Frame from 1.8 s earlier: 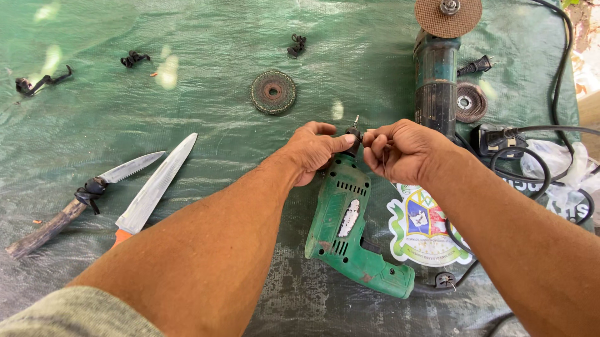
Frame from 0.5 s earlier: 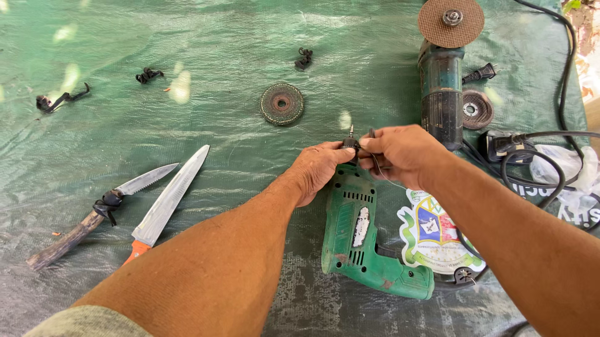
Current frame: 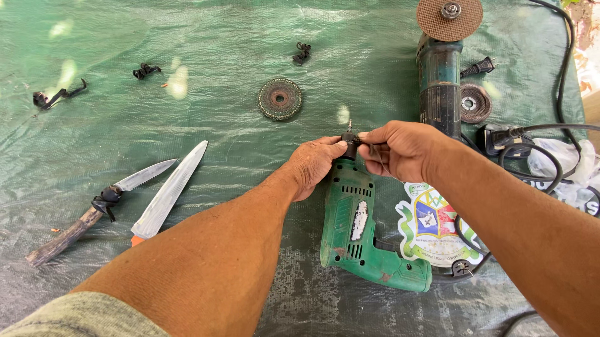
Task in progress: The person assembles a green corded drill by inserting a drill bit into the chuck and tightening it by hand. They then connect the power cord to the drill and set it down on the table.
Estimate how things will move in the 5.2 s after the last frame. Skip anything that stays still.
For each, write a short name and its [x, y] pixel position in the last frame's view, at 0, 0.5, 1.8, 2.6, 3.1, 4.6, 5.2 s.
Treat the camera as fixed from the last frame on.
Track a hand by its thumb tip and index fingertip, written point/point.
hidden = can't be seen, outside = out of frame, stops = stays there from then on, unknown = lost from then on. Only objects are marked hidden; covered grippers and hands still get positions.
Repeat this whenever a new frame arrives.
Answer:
black chuck key on a string: [371, 149] [388, 135] [373, 151] [378, 152] [380, 145] [371, 150] [372, 138]
left hand: [344, 144]/[347, 141] [352, 146]/[329, 139] [357, 146]/[353, 144] [354, 144]/[351, 142] [362, 147]/[346, 141] [349, 143]/[349, 141] [364, 156]/[337, 139]
right hand: [361, 135]/[363, 138] [378, 136]/[377, 130] [365, 137]/[363, 143] [375, 144]/[375, 149] [373, 141]/[371, 139] [368, 144]/[363, 147] [372, 147]/[370, 141]

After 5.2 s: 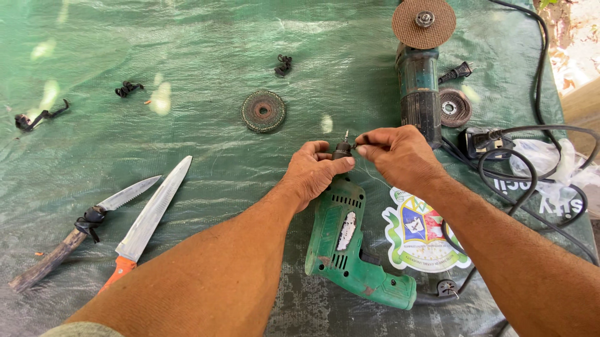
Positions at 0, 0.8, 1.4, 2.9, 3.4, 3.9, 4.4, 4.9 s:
black chuck key on a string: [361, 143] [352, 152] [356, 146] [366, 139] [351, 145] [350, 146] [359, 160] [360, 158]
left hand: [354, 162]/[327, 145] [345, 159]/[338, 151] [344, 158]/[339, 152] [350, 164]/[344, 161] [355, 163]/[341, 156] stops

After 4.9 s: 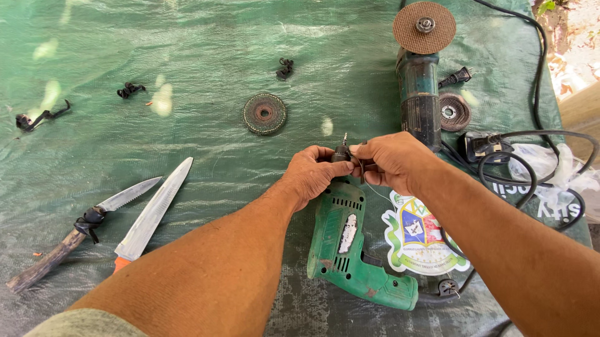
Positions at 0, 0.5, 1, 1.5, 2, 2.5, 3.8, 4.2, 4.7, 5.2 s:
black chuck key on a string: [358, 163] [357, 157] [354, 159] [355, 159] [350, 147] [361, 151] [351, 152] [354, 154] [355, 149] [349, 145]
left hand: [353, 167]/[339, 157] [346, 169]/[338, 158] [349, 164]/[337, 154] [349, 163]/[335, 151] [347, 164]/[339, 152] [342, 159]/[339, 154] [356, 170]/[327, 151] [351, 162]/[331, 151] stops
right hand: [352, 149]/[351, 157] [346, 148]/[347, 156] [345, 144]/[346, 154] [346, 145]/[349, 155] [349, 153]/[350, 149] [354, 147]/[353, 152] [353, 162]/[350, 156] [353, 166]/[358, 169] [355, 150]/[354, 162] [353, 152]/[351, 146]

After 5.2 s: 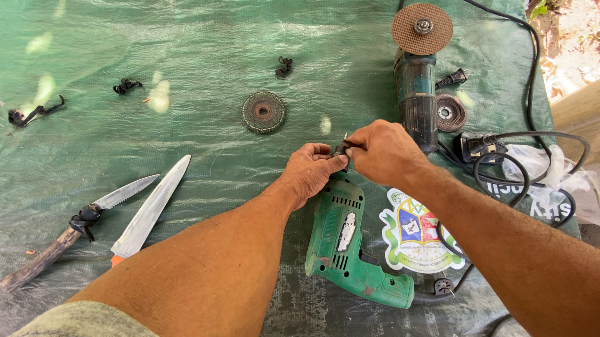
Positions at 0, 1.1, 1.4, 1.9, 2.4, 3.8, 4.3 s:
black chuck key on a string: [350, 144] [355, 145] [357, 158] [376, 159] [365, 150] [353, 148] [352, 147]
left hand: [348, 158]/[332, 149] [342, 155]/[337, 150] [344, 155]/[338, 150] [345, 158]/[327, 149] [344, 156]/[339, 152] [357, 168]/[346, 165] [360, 167]/[346, 160]
right hand: [354, 151]/[352, 145] [354, 152]/[353, 150] [356, 147]/[353, 153] [374, 154]/[371, 154] [360, 153]/[357, 150] [353, 152]/[358, 159] [349, 153]/[355, 151]

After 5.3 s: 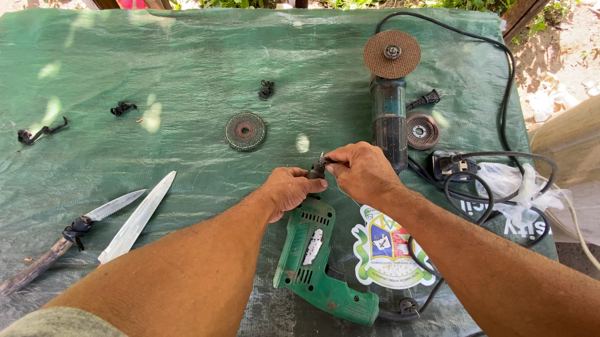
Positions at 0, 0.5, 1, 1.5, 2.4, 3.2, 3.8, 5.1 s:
black chuck key on a string: [329, 163] [319, 164] [329, 160] [332, 175] [329, 161] [328, 159] [333, 173] [331, 173]
right hand: [329, 167]/[326, 158] [330, 174]/[323, 168] [329, 169]/[328, 168] [325, 164]/[327, 171] [328, 163]/[328, 161] [328, 164]/[323, 159] [330, 165]/[330, 169] [329, 163]/[328, 169]

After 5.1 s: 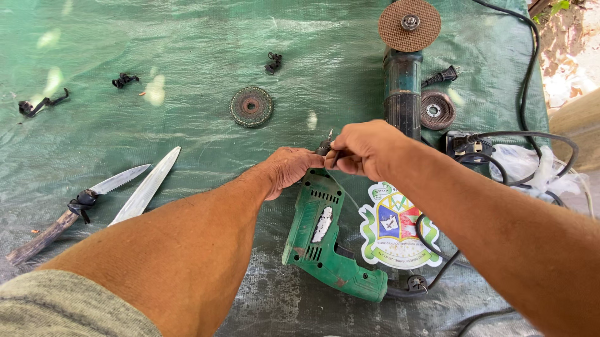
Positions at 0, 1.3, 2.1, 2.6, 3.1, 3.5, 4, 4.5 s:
black chuck key on a string: [335, 155] [326, 134] [326, 138] [336, 141] [350, 153] [330, 143] [314, 149] [318, 145]
left hand: [333, 164]/[327, 166] [336, 171]/[318, 167] [335, 167]/[325, 168] [334, 165]/[322, 165] [321, 168]/[301, 176] [312, 166]/[312, 169] [317, 170]/[311, 165] [312, 161]/[317, 165]
right hand: [332, 144]/[331, 151] [330, 150]/[331, 149] [334, 151]/[342, 148] [334, 148]/[340, 153] [343, 149]/[345, 154] [330, 150]/[330, 143] [316, 154]/[311, 147] [319, 152]/[320, 155]

